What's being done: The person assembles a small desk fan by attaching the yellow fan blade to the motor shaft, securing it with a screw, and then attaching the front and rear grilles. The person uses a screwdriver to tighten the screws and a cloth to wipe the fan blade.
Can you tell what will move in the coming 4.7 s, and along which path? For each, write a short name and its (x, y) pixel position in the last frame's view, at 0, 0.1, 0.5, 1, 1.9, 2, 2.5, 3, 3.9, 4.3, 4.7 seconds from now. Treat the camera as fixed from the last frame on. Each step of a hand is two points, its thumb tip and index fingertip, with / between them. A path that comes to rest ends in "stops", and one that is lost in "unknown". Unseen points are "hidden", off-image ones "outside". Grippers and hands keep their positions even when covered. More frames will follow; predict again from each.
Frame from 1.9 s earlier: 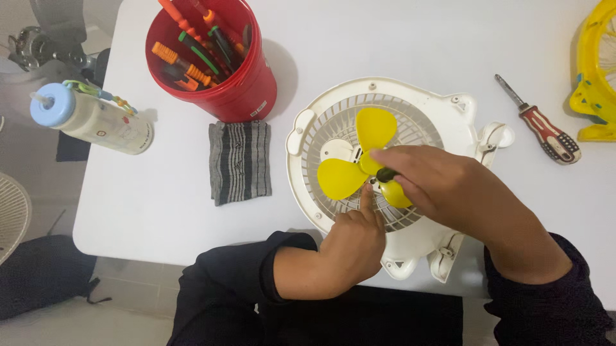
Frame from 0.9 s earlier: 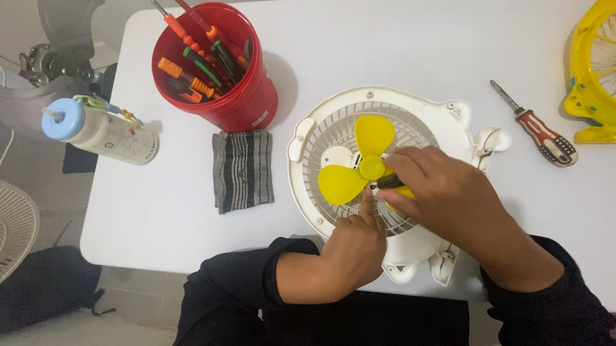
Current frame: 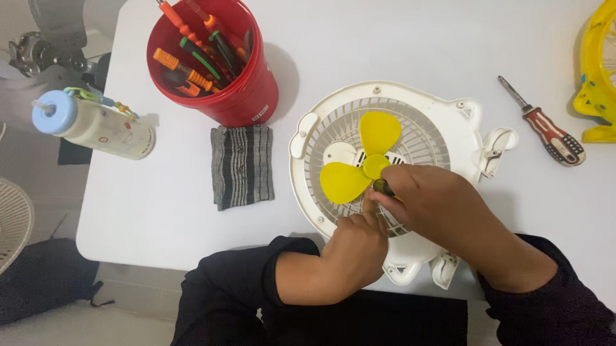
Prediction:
black and yellow screwdriver: (382, 186) (396, 179) (381, 185) (388, 188) (387, 181) (387, 180) (385, 182) (384, 186) (386, 187) hidden hidden
left hand: (369, 243)/(368, 211) (368, 243)/(363, 222) (367, 243)/(370, 212) (372, 246)/(372, 206) (377, 246)/(371, 215) (377, 246)/(372, 208) (378, 250)/(376, 211) (378, 247)/(374, 216) (380, 253)/(375, 219) (376, 254)/(372, 230) (371, 255)/(367, 227)
right hand: (376, 200)/(395, 185) (388, 195)/(415, 185) (400, 199)/(388, 180) (397, 201)/(381, 182) (386, 186)/(400, 174) (384, 197)/(393, 172) (384, 199)/(394, 177) (408, 195)/(390, 175) (400, 196)/(388, 174) (380, 191)/(402, 179) (416, 192)/(398, 182)

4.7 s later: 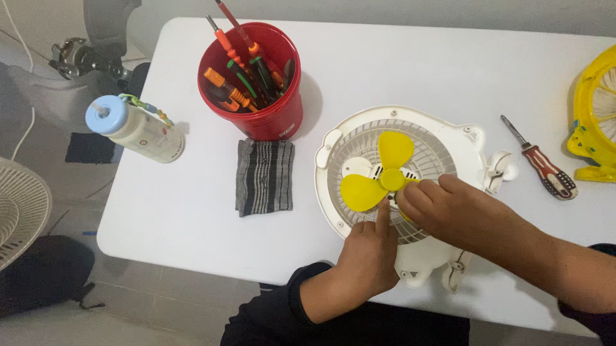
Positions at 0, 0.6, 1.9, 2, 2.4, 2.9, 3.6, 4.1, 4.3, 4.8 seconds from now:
white desk fan with yellow blade: (396, 185) (393, 187) (378, 177) (379, 179) (378, 178) (389, 172) (382, 179) (388, 181) stops
black and yellow screwdriver: hidden hidden hidden hidden hidden hidden (521, 229) (499, 233) (512, 229) (512, 229)
left hand: (385, 265)/(382, 238) (378, 260)/(380, 237) (381, 254)/(376, 228) (379, 255)/(375, 228) (383, 253)/(374, 229) (381, 250)/(372, 227) (356, 260)/(364, 235) (267, 195)/(258, 179) (256, 188)/(253, 175) (259, 189)/(264, 178)
right hand: (433, 207)/(418, 197) (413, 185)/(419, 188) (390, 206)/(390, 187) (397, 205)/(384, 189) (399, 197)/(401, 190) (386, 200)/(386, 191) (522, 239)/(526, 232) (491, 245)/(504, 235) (509, 255)/(524, 241) (516, 255)/(527, 240)

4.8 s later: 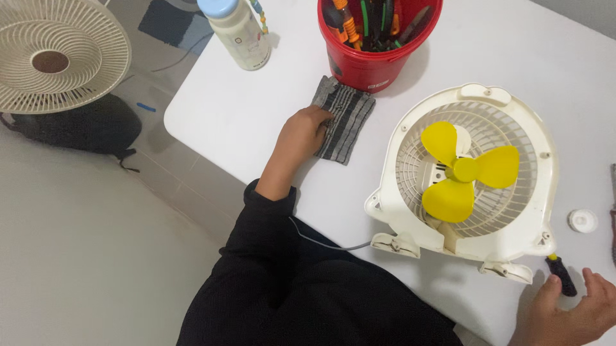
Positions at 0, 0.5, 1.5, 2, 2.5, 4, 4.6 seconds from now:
white desk fan with yellow blade: (467, 173) (467, 173) (467, 173) (474, 166) (484, 168) (474, 168) (473, 168)
left hand: (322, 127)/(331, 117) (330, 111)/(341, 104) (332, 106)/(340, 100) (338, 106)/(341, 98) (430, 202)/(438, 177) (414, 194)/(417, 187) (414, 197)/(417, 190)
right hand: (555, 295)/(579, 287) (547, 286)/(567, 280) (471, 229)/(481, 206) (441, 210)/(448, 184) (440, 208)/(449, 193) (463, 211)/(453, 201) (461, 212)/(447, 207)

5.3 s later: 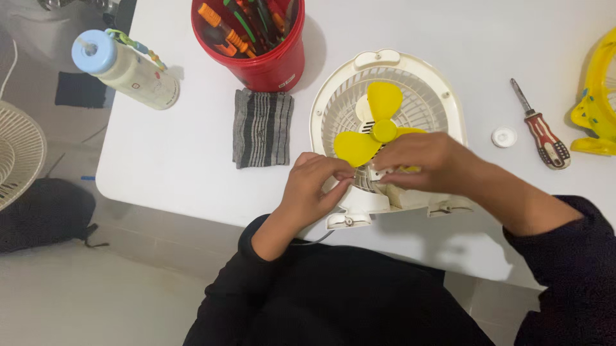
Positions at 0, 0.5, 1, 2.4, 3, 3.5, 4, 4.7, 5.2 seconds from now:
black and yellow screwdriver: (496, 185) (496, 185) hidden (536, 176) (430, 160) (416, 160) hidden hidden (411, 162)
small metal screw: (353, 177) (366, 187) hidden hidden hidden hidden hidden hidden hidden
left hand: (352, 182)/(350, 172) (365, 188)/(357, 167) (337, 182)/(328, 165) (318, 155)/(315, 125) (313, 153)/(325, 122) (313, 154)/(324, 122) (314, 154)/(326, 125) (311, 151)/(323, 121) (321, 132)/(328, 102)
right hand: (384, 181)/(379, 168) (376, 189)/(373, 179) (389, 169)/(387, 171) (516, 185)/(529, 175) (408, 173)/(418, 160) (402, 175)/(410, 161) (393, 180)/(392, 164) (405, 170)/(395, 158) (403, 172)/(404, 155)

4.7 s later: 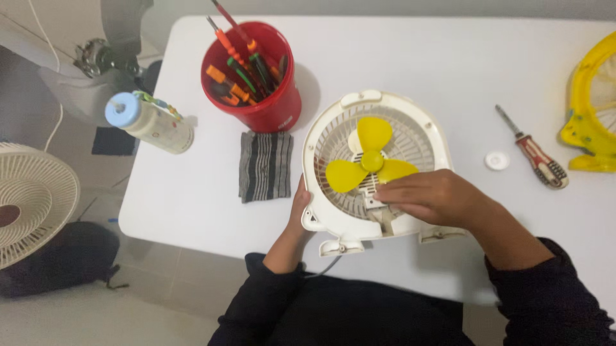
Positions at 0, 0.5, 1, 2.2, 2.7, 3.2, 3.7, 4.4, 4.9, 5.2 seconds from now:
white desk fan with yellow blade: (373, 167) (382, 166) (383, 165) (388, 167) stops
black and yellow screwdriver: hidden (389, 196) (389, 197) (397, 200) (401, 199) (406, 199) stops
left hand: (307, 192)/(320, 163) (318, 173)/(325, 145) (317, 175)/(327, 146) (319, 176)/(332, 147) (320, 177)/(330, 148) (323, 181)/(331, 148) stops
right hand: (391, 205)/(380, 196) (393, 208)/(393, 192) (397, 214)/(398, 200) (397, 217)/(405, 200) (402, 211)/(402, 192) (409, 215)/(407, 198) (411, 220)/(403, 198) (415, 210)/(402, 200) (420, 210)/(407, 199) (401, 213)/(414, 199)

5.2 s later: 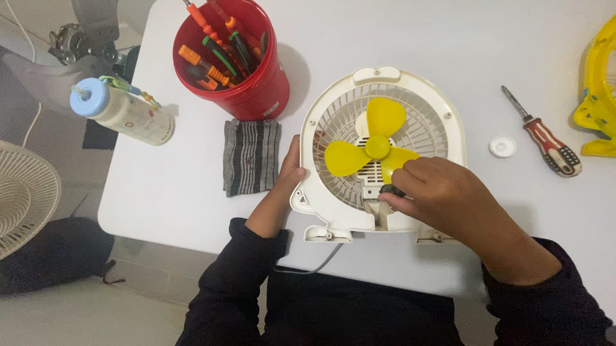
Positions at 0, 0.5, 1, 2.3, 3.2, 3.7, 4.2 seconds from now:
right hand: (387, 204)/(400, 188) (387, 205)/(395, 185) (401, 203)/(387, 185) (388, 209)/(382, 182) (399, 207)/(393, 190) (402, 209)/(380, 191) (403, 207)/(376, 190)

